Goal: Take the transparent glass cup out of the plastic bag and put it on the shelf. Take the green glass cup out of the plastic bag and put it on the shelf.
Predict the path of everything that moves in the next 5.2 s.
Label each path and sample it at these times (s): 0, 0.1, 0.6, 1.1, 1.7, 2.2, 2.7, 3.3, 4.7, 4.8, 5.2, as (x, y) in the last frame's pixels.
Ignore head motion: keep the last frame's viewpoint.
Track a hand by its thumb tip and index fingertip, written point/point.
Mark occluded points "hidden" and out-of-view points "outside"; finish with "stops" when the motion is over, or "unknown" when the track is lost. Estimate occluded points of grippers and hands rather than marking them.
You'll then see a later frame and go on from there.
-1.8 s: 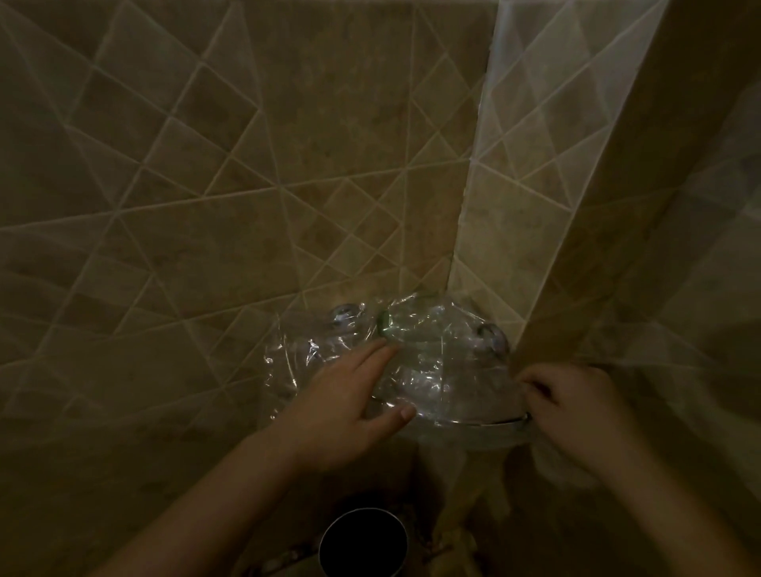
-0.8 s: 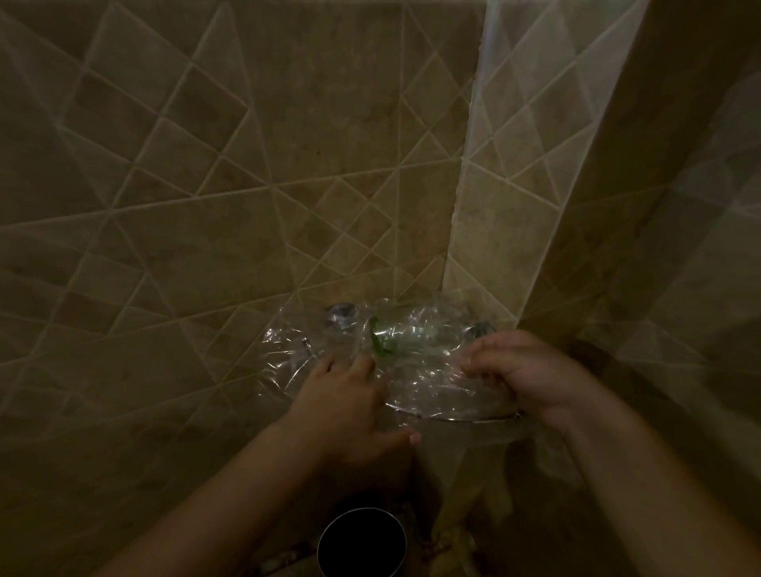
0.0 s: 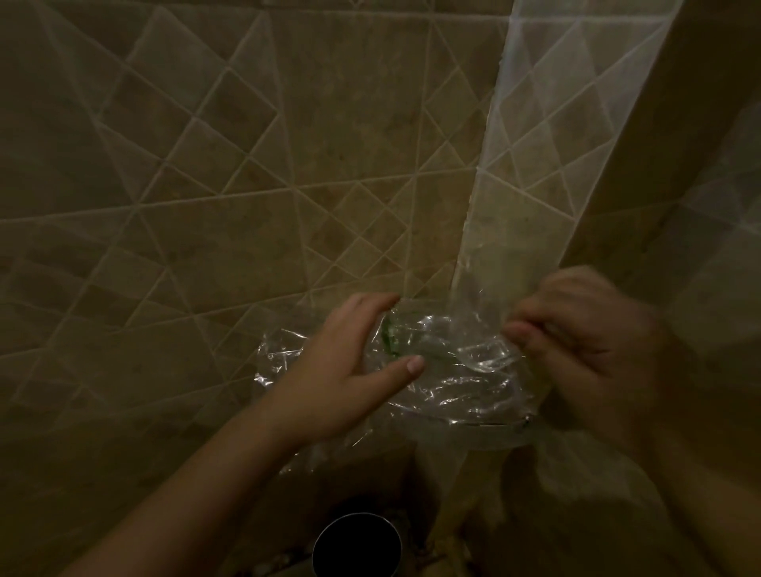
transparent glass cup: (485, 305) (460, 299) (454, 263) (454, 263) (447, 305) stops
green glass cup: (416, 337) (416, 337) (416, 337) (416, 337) (416, 337) (416, 337) (451, 382) (494, 291) (387, 316) stops
clear plastic bag: (398, 383) (398, 383) (398, 383) (393, 381) (393, 381) (391, 381) (394, 372) (390, 372) (384, 384) stops
left hand: (424, 359)/(405, 288) (446, 364)/(427, 267) (475, 310)/(459, 230) (441, 356)/(432, 303) (437, 381)/(426, 352) (417, 386)/(414, 335) (422, 423)/(413, 376) (421, 390)/(415, 334) (389, 339)/(379, 287) (387, 344)/(375, 301) (405, 447)/(411, 390)
right hand: (506, 318)/(505, 327) (470, 339)/(473, 342) (445, 301)/(468, 195) (436, 267)/(468, 225) (431, 307)/(461, 299) (484, 305)/(484, 284) (471, 382)/(461, 377) (523, 320)/(534, 322) (382, 335)/(391, 280) (382, 335)/(389, 273) (386, 348)/(386, 268)

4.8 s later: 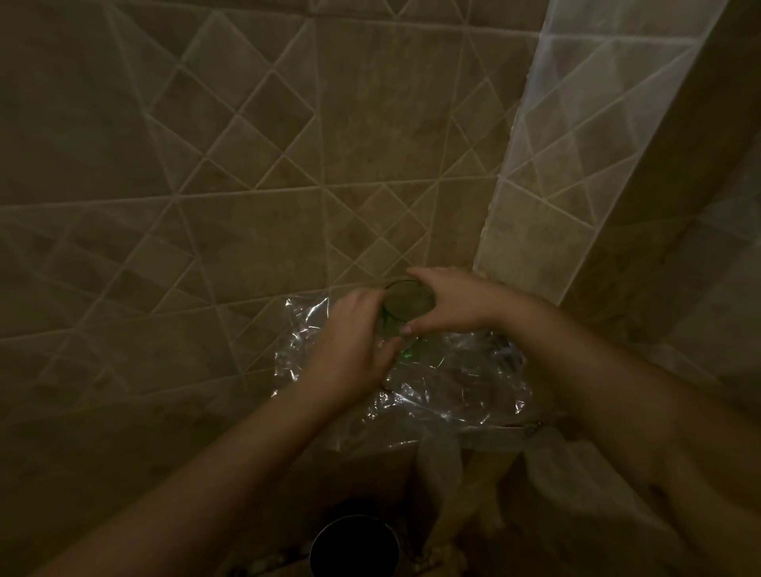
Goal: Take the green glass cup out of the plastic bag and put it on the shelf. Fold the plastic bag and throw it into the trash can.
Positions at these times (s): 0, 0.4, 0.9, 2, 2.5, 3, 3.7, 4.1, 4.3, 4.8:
clear plastic bag: (400, 381) (397, 377) (374, 374) (367, 404) (310, 345) (297, 401) (291, 422) (264, 437) (236, 450) (185, 425)
left hand: (405, 341)/(395, 299) (419, 444)/(426, 388) (389, 443)/(396, 439) (256, 410)/(291, 404) (190, 354)/(228, 340) (209, 370)/(218, 380) (195, 414)/(207, 406) (149, 417)/(158, 373) (108, 408)/(118, 382) (36, 377)/(27, 370)
right hand: (400, 333)/(407, 273) (403, 347)/(404, 269) (408, 344)/(408, 271) (416, 334)/(412, 262) (436, 400)/(408, 368) (387, 420)/(392, 417) (398, 436)/(392, 422) (390, 449)/(413, 396) (363, 468)/(405, 401) (352, 420)/(354, 407)

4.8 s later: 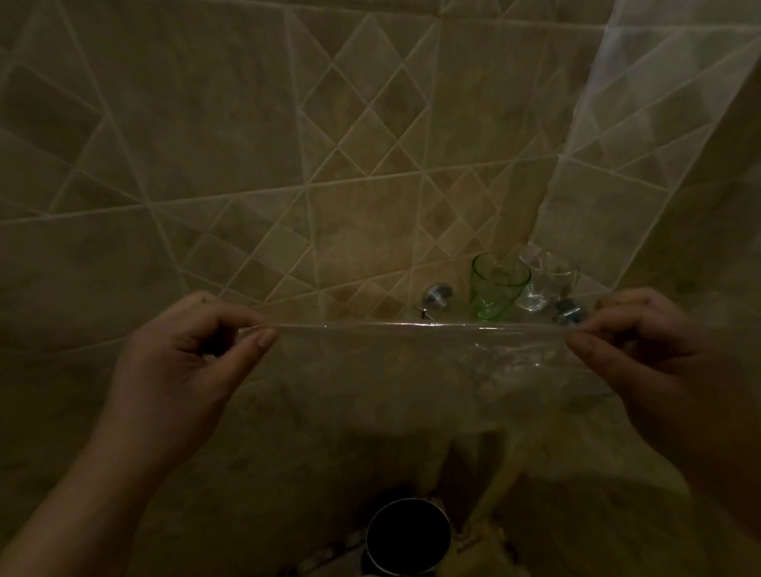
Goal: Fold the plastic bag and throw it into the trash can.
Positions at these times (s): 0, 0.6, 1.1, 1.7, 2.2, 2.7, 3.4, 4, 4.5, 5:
clear plastic bag: (422, 363) (368, 371) (380, 357) (376, 392) (384, 395) (368, 454) (386, 424) (421, 486) (406, 556) (418, 557)
left hand: (277, 338)/(277, 330) (350, 288)/(353, 295) (325, 373)/(278, 333) (313, 391)/(319, 388) (315, 399)/(325, 385) (320, 422)/(322, 379) (395, 484)/(395, 480) (412, 539)/(417, 531) outside outside/(405, 576)
right hand: (581, 336)/(576, 328) (420, 374)/(411, 337) (435, 361)/(425, 349) (432, 375)/(427, 374) (450, 400)/(435, 376) (430, 423)/(420, 386) (435, 457)/(434, 451) (471, 525)/(467, 527) outside (439, 560)/(442, 557)

